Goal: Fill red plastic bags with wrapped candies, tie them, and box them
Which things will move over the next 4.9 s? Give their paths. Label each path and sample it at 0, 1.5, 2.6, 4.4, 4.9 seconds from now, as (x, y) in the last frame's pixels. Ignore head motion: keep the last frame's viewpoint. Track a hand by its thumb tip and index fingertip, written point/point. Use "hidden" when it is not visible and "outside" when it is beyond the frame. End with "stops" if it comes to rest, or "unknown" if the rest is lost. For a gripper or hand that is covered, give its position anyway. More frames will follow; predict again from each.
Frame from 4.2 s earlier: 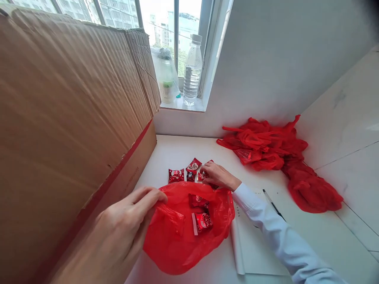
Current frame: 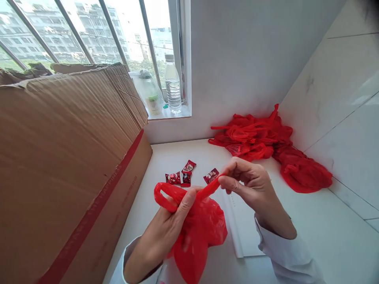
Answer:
red plastic bag of candies: (198, 230) (213, 236) (207, 238) hidden hidden
red plastic bag of candies: (306, 174) (306, 174) (306, 174) (306, 174) (295, 162)
right hand: (218, 186)/(221, 188) (208, 184)/(191, 181) (222, 192)/(223, 196) unknown

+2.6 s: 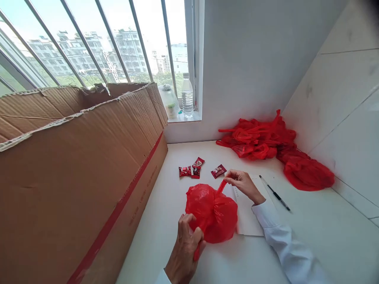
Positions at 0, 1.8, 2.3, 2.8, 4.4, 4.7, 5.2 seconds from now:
red plastic bag of candies: (309, 173) (309, 173) (296, 161) (299, 170) (203, 195) (199, 195) (200, 195)

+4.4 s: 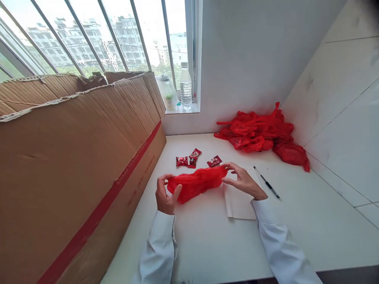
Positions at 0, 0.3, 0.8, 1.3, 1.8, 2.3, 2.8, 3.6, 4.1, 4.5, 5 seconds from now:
red plastic bag of candies: (197, 182) (193, 183) (192, 179) (191, 176) (193, 181) (196, 183) (202, 188) (200, 183) (199, 192) (200, 192) (203, 188)
left hand: (179, 184)/(173, 177) (188, 179)/(192, 168) (160, 169)/(170, 170) (207, 186)/(213, 184) (173, 192)/(178, 181) (186, 205)/(186, 204) (183, 191)/(184, 194) (188, 201)/(192, 191) (177, 213)/(189, 210) (178, 212)/(189, 211) (188, 201)/(193, 198)
right hand: (222, 178)/(220, 169) (195, 178)/(193, 165) (215, 160)/(217, 161) (212, 165)/(218, 168) (234, 168)/(230, 160) (210, 185)/(200, 187) (215, 185)/(214, 188) (210, 170)/(209, 175) (210, 176)/(211, 185) (212, 184)/(211, 191) (213, 185)/(207, 187)

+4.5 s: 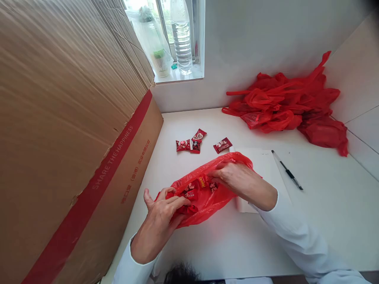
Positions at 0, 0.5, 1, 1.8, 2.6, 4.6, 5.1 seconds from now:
red plastic bag of candies: (204, 189) (208, 183) (202, 183) (205, 189) (211, 203) (195, 195) (188, 199)
left hand: (179, 211)/(191, 209) (189, 196)/(195, 192) (175, 197)/(186, 182) (170, 202)/(173, 190) (169, 225)/(159, 196) (163, 206)/(144, 182) (159, 217)/(139, 192)
right hand: (219, 177)/(218, 184) (220, 176)/(213, 177) (223, 181)/(211, 169) (245, 196)/(230, 201) (225, 215)/(213, 220) (211, 194)/(221, 200) (208, 190)/(198, 193)

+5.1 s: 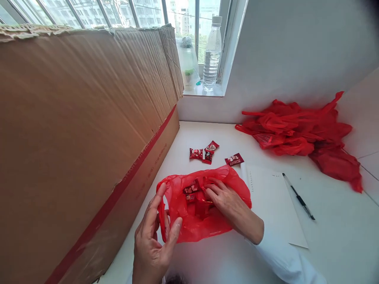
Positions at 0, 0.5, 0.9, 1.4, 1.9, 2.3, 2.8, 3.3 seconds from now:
red plastic bag of candies: (203, 205) (206, 206) (205, 206) (206, 202) (206, 207) (217, 203) (221, 213) (216, 218)
left hand: (178, 215)/(162, 188) (180, 216)/(164, 188) (179, 214)/(163, 187) (162, 210)/(164, 193) (162, 212)/(153, 229) (198, 212)/(187, 166) (228, 194)/(226, 214) (219, 172)/(224, 183)
right hand: (220, 200)/(210, 201) (216, 208)/(208, 213) (229, 194)/(222, 194) (255, 188)/(245, 189) (273, 185)/(268, 188) (289, 153)/(287, 152) (262, 187)/(241, 179) (249, 187)/(243, 189)

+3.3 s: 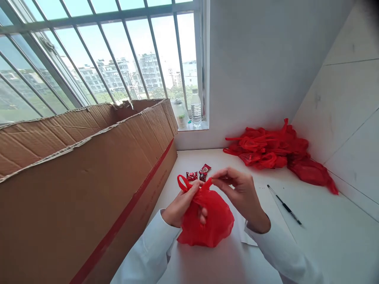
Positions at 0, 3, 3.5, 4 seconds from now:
red plastic bag of candies: (205, 218) (219, 193) stops
red plastic bag of candies: (314, 174) (308, 161) (311, 177) (278, 228)
right hand: (214, 182)/(212, 184) (293, 169)/(295, 164) (313, 181)/(320, 176) (300, 227)/(289, 224)

